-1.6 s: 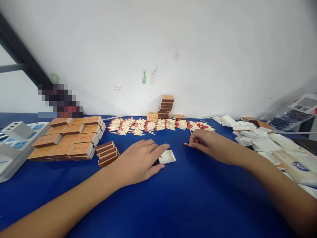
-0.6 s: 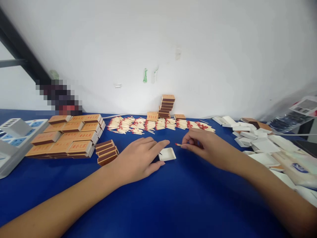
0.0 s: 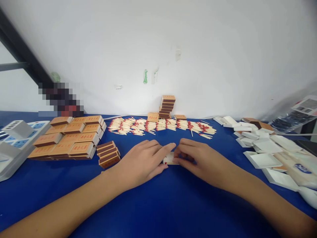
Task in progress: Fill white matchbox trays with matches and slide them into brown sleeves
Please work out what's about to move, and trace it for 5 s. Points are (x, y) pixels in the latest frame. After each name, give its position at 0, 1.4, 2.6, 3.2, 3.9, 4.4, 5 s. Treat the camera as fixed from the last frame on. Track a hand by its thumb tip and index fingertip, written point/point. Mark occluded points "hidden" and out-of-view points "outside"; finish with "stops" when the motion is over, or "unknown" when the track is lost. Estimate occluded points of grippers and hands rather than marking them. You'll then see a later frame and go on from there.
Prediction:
red-tipped match: hidden (187, 143) (169, 157) hidden hidden hidden hidden
red-tipped match: hidden hidden hidden hidden (186, 139) (169, 156) hidden
left hand: (167, 163)/(175, 146) (164, 160)/(173, 144) (165, 162)/(174, 140) (164, 161)/(173, 140) (163, 161)/(172, 138) (166, 163)/(177, 139) (166, 164)/(169, 153)
right hand: (177, 155)/(179, 159) (189, 141)/(194, 146) (176, 155)/(174, 158) (190, 139)/(190, 142) (190, 139)/(193, 143) (178, 154)/(177, 158) (211, 132)/(213, 135)

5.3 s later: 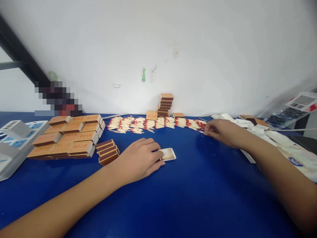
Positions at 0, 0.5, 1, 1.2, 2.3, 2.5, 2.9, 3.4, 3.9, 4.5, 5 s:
red-tipped match: (203, 133) (198, 133) (169, 153) (170, 153) hidden hidden hidden hidden hidden hidden hidden
red-tipped match: hidden hidden hidden hidden (181, 129) (181, 133) (181, 134) (168, 153) hidden hidden hidden
red-tipped match: hidden hidden hidden hidden hidden hidden hidden hidden (183, 129) (183, 131) (178, 136)
left hand: (165, 162)/(162, 159) (164, 161)/(167, 147) (166, 160)/(176, 133) (165, 161)/(175, 134) (164, 163)/(174, 139) (164, 163)/(175, 138) (164, 162)/(173, 137) stops
right hand: (204, 132)/(207, 135) (200, 132)/(203, 136) (177, 150)/(175, 153) (175, 151)/(175, 152) (185, 131)/(184, 131) (184, 132)/(185, 133) (184, 133)/(186, 136) (172, 149)/(171, 153) (186, 129)/(183, 128) (185, 130)/(186, 132) (181, 135)/(183, 138)

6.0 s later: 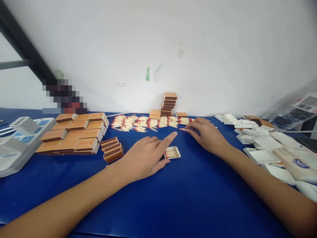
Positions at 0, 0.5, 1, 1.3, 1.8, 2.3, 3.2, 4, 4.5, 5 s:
red-tipped match: (184, 130) (185, 133) (185, 135) (183, 136) (172, 150) hidden hidden hidden hidden hidden
red-tipped match: hidden hidden (182, 132) (182, 132) (182, 132) (182, 133) (181, 144) hidden hidden hidden
red-tipped match: hidden hidden hidden hidden hidden hidden (179, 134) (179, 136) (171, 151) (170, 151)
right hand: (187, 129)/(186, 130) (189, 131)/(190, 134) (188, 134)/(189, 137) (186, 135)/(188, 139) (175, 145)/(174, 148) (184, 132)/(186, 134) (181, 142)/(183, 146) (179, 134)/(183, 136) (173, 145)/(173, 150) (175, 149)/(177, 153)

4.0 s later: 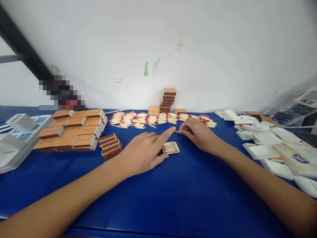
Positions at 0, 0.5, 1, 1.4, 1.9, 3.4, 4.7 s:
red-tipped match: (178, 132) (170, 147) (169, 147) hidden hidden hidden hidden
red-tipped match: hidden hidden hidden hidden (199, 126) (169, 143) hidden
left hand: (165, 153)/(174, 128) (165, 153)/(174, 129) (165, 154)/(173, 129) (164, 153)/(173, 129) (166, 154)/(167, 146) (164, 153)/(172, 130) (163, 154)/(168, 139)
right hand: (178, 130)/(181, 133) (171, 141)/(171, 146) (174, 145)/(175, 149) (195, 120)/(197, 124) (197, 125)/(203, 129) (177, 142)/(173, 144) (195, 124)/(196, 126)

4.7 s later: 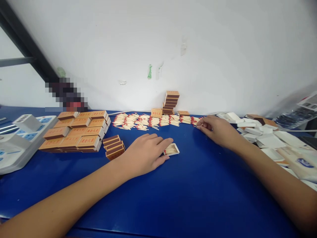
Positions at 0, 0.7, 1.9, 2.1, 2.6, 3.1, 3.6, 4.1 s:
red-tipped match: (198, 126) (197, 129) (172, 148) (172, 148) (173, 150) hidden hidden hidden
red-tipped match: hidden hidden hidden hidden hidden hidden (213, 128) (204, 130)
left hand: (167, 156)/(171, 141) (166, 155)/(172, 138) (168, 158)/(176, 132) stops
right hand: (198, 126)/(199, 128) (198, 128)/(201, 131) (177, 146)/(179, 149) (178, 146)/(178, 150) (177, 147)/(178, 151) (183, 140)/(183, 143) (215, 127)/(216, 129) (203, 129)/(209, 133)

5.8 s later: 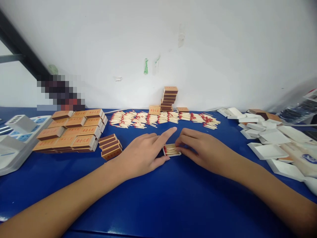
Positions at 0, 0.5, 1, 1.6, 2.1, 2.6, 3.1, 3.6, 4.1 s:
red-tipped match: hidden hidden (208, 127) (202, 129) (202, 129) (179, 142) (172, 148) hidden hidden
right hand: (179, 146)/(177, 149) (196, 128)/(197, 131) (208, 125)/(212, 128) (198, 129)/(206, 132) (202, 128)/(208, 131) (184, 140)/(186, 143) (180, 141)/(179, 143) (204, 128)/(213, 132) (206, 127)/(213, 133)

